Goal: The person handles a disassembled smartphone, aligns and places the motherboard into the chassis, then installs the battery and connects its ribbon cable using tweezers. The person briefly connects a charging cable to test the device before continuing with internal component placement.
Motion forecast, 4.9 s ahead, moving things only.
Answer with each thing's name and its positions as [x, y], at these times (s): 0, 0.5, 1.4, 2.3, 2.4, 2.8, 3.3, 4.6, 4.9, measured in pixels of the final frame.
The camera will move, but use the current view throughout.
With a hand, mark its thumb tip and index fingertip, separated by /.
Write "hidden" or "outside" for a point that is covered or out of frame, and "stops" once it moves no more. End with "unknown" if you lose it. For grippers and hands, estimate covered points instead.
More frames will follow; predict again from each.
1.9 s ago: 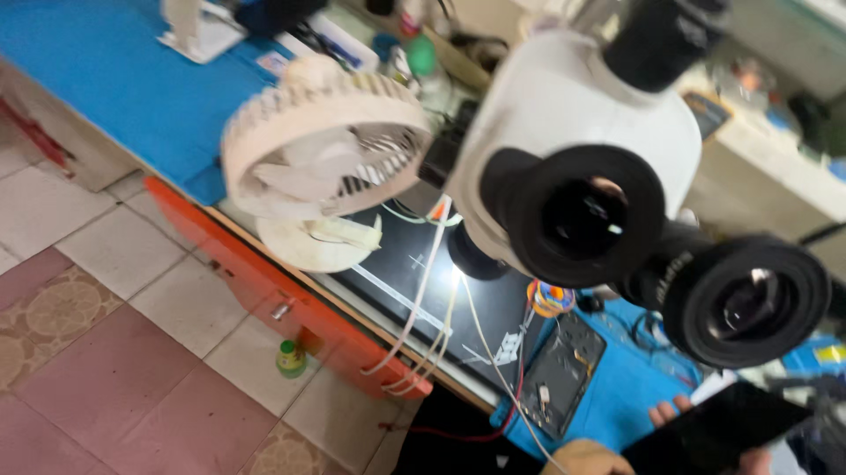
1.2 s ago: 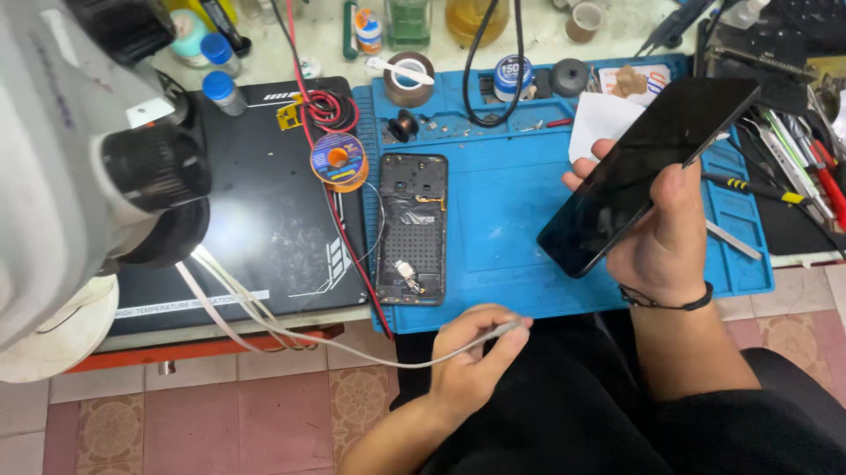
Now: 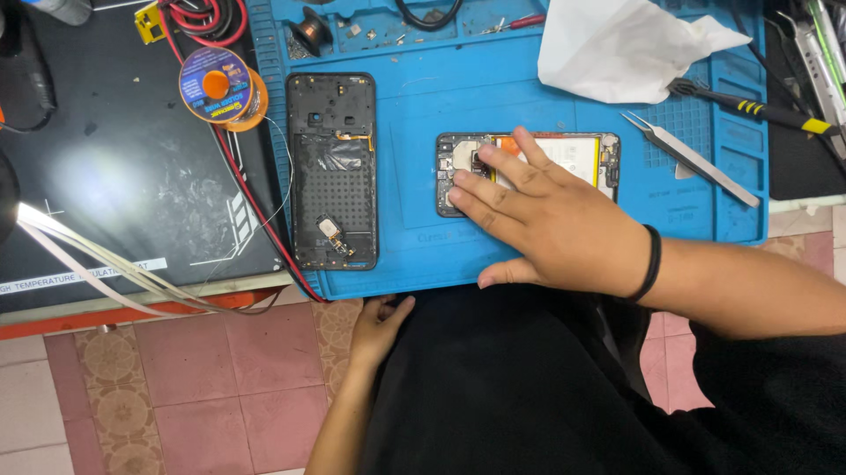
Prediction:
opened smartphone: [527, 174] [526, 181] [529, 182] [499, 184] [489, 158] [489, 158] [522, 173] [544, 173] [542, 179]
straight silver tweezers: [693, 160] [693, 160] [693, 160] [693, 160] [693, 160] [693, 160] [693, 160] [693, 160] [675, 165]
small charging-port circuit board: [608, 156] [607, 161] hidden hidden hidden [597, 175] stops
left hand: [410, 302]/[394, 297] [415, 301]/[395, 292] [414, 299]/[393, 305] [415, 302]/[398, 301] [415, 301]/[396, 301] [411, 303]/[395, 306] [405, 306]/[394, 309] [536, 284]/[545, 215] [531, 232]/[569, 138]
right hand: [481, 285]/[455, 189] [483, 286]/[458, 179] [482, 275]/[453, 167] [480, 227]/[464, 151] [436, 227]/[410, 179] [324, 247]/[309, 226] [530, 225]/[525, 143] [738, 151]/[746, 118] [672, 188]/[679, 156]

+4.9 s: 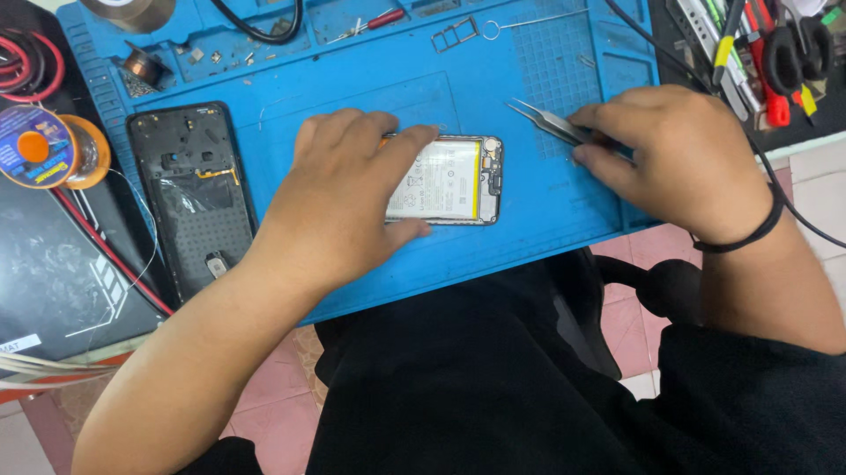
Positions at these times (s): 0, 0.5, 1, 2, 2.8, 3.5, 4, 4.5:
opened smartphone: [410, 178] [402, 182] [395, 178] [398, 193] [398, 193] [399, 191] [393, 188] [390, 186]
straight silver tweezers: [571, 132] [634, 93] [641, 90] stops
left hand: [423, 232]/[432, 126] [423, 240]/[407, 128] [422, 235]/[396, 134] [493, 308]/[482, 204] [495, 301]/[484, 203] [499, 297]/[483, 202] stops
right hand: [580, 155]/[581, 118] [602, 123]/[618, 96] [474, 143]/[472, 129] [469, 152]/[479, 136] [477, 154]/[482, 136] [496, 157]/[482, 135] [478, 159]/[478, 131] [470, 156]/[477, 128]

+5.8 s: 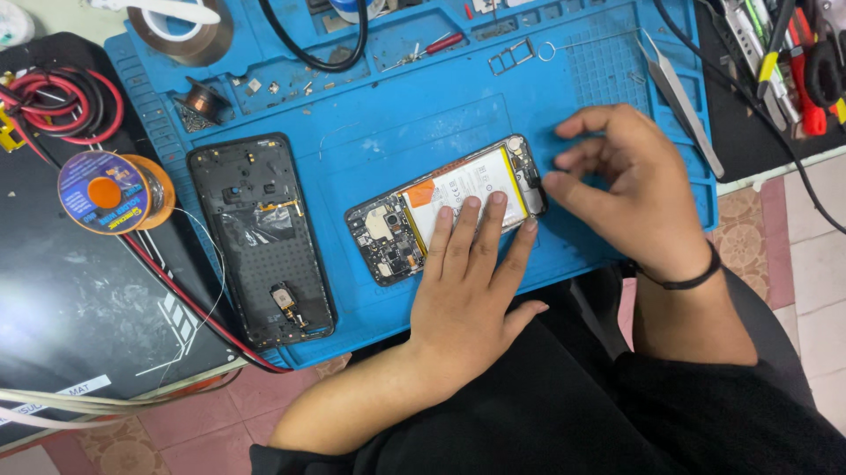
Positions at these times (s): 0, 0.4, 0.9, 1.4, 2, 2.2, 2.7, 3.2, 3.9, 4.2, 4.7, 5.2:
straight silver tweezers: [681, 103] [671, 86] [669, 117] stops
curved black-handled tweezers: hidden hidden hidden hidden hidden hidden hidden [686, 153] [570, 206] [568, 206] [568, 209] [569, 202]
right hand: [546, 183]/[562, 136] [707, 128]/[728, 115] [741, 98]/[743, 80] [740, 77]/[756, 56] [759, 67]/[769, 50] [761, 69]/[767, 55] [766, 77]/[770, 65] [690, 179]/[719, 144] [553, 208]/[554, 184] [550, 204]/[552, 182] [550, 205]/[556, 186] [553, 199]/[559, 181]

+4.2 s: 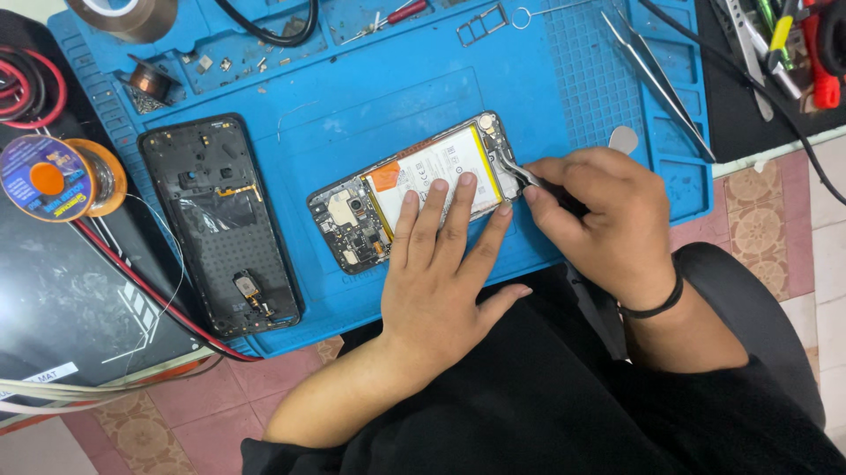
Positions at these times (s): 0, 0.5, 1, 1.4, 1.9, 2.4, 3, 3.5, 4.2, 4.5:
curved black-handled tweezers: [550, 190] [550, 193] [550, 186] [545, 122] [543, 128] [542, 97] [542, 98] [580, 116] [556, 167] [555, 168]
left hand: [527, 292]/[506, 205] [528, 291]/[507, 205] [526, 291]/[506, 206] [524, 293]/[504, 210] [524, 292]/[504, 210] [526, 291]/[506, 209] [499, 235]/[487, 140] [495, 238]/[476, 149] [493, 235]/[478, 142] [490, 232]/[478, 142]
right hand: [531, 188]/[532, 164] [532, 189]/[536, 169] [533, 183]/[538, 163] [546, 141]/[545, 116] [541, 138]/[552, 128] [536, 109]/[522, 89] [530, 110]/[518, 94] [561, 136]/[565, 108] [534, 174]/[534, 155] [533, 173]/[535, 156]

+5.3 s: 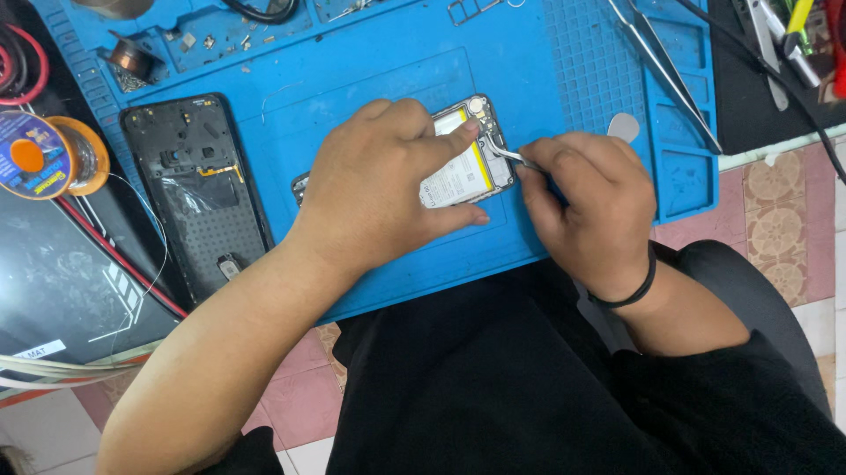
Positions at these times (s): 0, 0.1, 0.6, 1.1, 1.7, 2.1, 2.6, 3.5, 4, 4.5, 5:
curved black-handled tweezers: [542, 172] [541, 171] [548, 172] [552, 163] [543, 172] [534, 177] [519, 173] [563, 187] [551, 192] [538, 192] [567, 180]
right hand: [525, 168]/[528, 156] [525, 170]/[527, 156] [529, 174]/[526, 153] [528, 169]/[524, 148] [529, 171]/[528, 156] [526, 174]/[523, 157] [520, 175]/[516, 161] [543, 189]/[543, 167] [538, 188]/[541, 175] [534, 189]/[535, 180] [541, 185]/[549, 161]

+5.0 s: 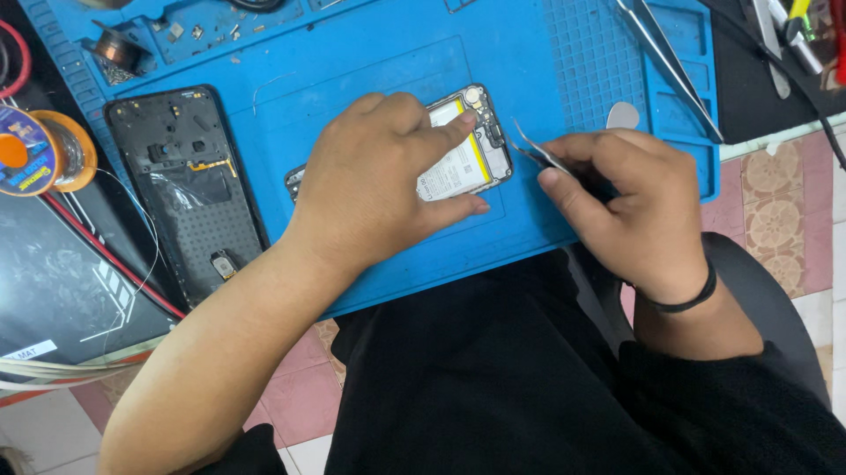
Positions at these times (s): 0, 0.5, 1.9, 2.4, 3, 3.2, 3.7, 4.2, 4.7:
curved black-handled tweezers: [568, 172] [541, 175] [527, 180] [525, 177] [577, 70] stops
right hand: [542, 177]/[550, 152] [517, 177]/[526, 155] [503, 171]/[515, 162] [502, 170]/[518, 163] [523, 149]/[545, 109] [481, 149]/[477, 99] [485, 136]/[480, 99] [483, 144]/[478, 98] [484, 149]/[471, 91]

